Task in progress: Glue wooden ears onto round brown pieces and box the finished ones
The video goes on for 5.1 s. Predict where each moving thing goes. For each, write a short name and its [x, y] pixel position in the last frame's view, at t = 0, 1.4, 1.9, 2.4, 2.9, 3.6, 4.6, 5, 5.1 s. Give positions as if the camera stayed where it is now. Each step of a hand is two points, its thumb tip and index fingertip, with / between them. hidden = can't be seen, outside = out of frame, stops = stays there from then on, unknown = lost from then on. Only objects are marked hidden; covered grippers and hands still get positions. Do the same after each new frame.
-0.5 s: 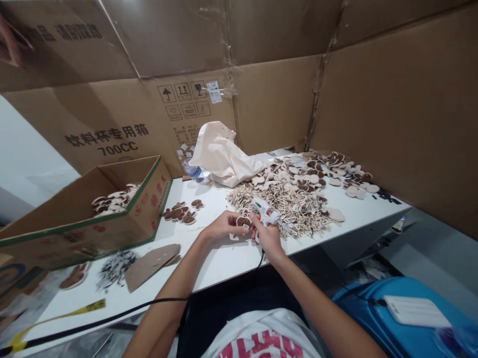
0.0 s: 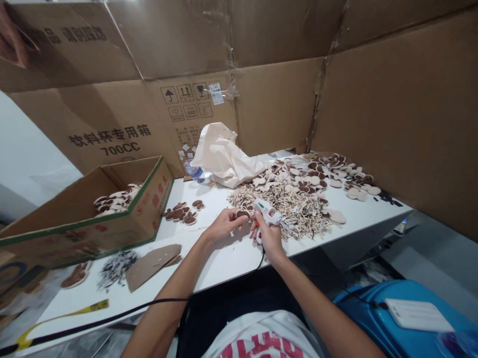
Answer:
brown bunny-shaped piece: [241, 215] [222, 199] [224, 198] [201, 187] hidden hidden hidden hidden hidden
brown bunny-shaped piece: [199, 205] [199, 205] [199, 205] [199, 205] [199, 205] [199, 205] [201, 202] [208, 207] [213, 205]
left hand: [248, 217]/[240, 228] [234, 197]/[236, 200] [234, 200]/[240, 205] [204, 191]/[209, 202] [114, 178]/[93, 184] [234, 192]/[235, 190] [204, 208]/[207, 203] [218, 207]/[215, 208] [224, 206]/[221, 207]

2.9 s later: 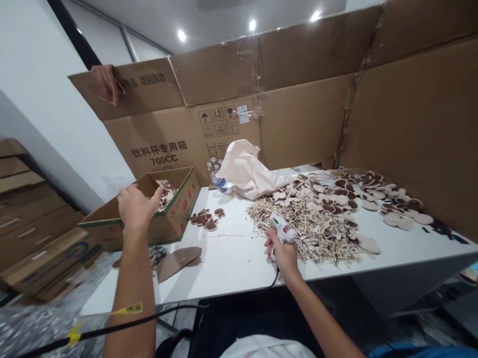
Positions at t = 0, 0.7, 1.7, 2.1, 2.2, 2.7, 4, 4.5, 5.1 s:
brown bunny-shaped piece: [220, 213] [220, 213] [223, 209] [229, 214] [234, 213] [253, 242] [249, 247] stops
left hand: [160, 184]/[146, 187] [254, 203]/[255, 200] [225, 214]/[229, 210] [238, 215]/[236, 216] [244, 215]/[241, 216] [261, 237]/[248, 237] [268, 222]/[266, 223] [270, 227]/[268, 226] [270, 227]/[267, 225]

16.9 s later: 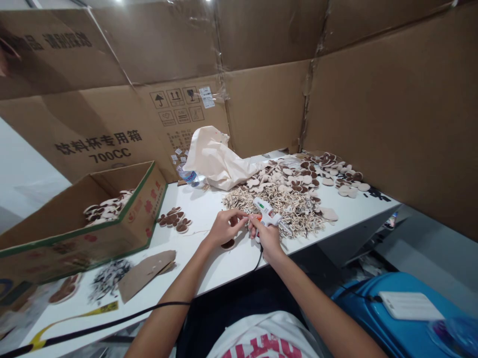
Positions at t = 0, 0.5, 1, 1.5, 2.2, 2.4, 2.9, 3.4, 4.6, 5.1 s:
left hand: [248, 219]/[249, 217] [247, 216]/[246, 218] [245, 217]/[245, 220] [245, 217]/[246, 221] [245, 222]/[241, 226] [245, 222]/[241, 225] [238, 216]/[237, 221] [243, 215]/[244, 217] [245, 218]/[248, 219] [245, 218]/[247, 220]

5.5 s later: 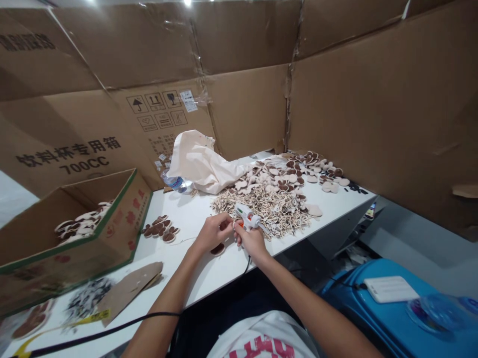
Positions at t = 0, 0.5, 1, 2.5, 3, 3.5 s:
left hand: [233, 224]/[231, 229] [234, 223]/[232, 228] [233, 223]/[232, 227] [135, 205]/[129, 207] [115, 285]/[114, 282] [142, 265]/[138, 265]

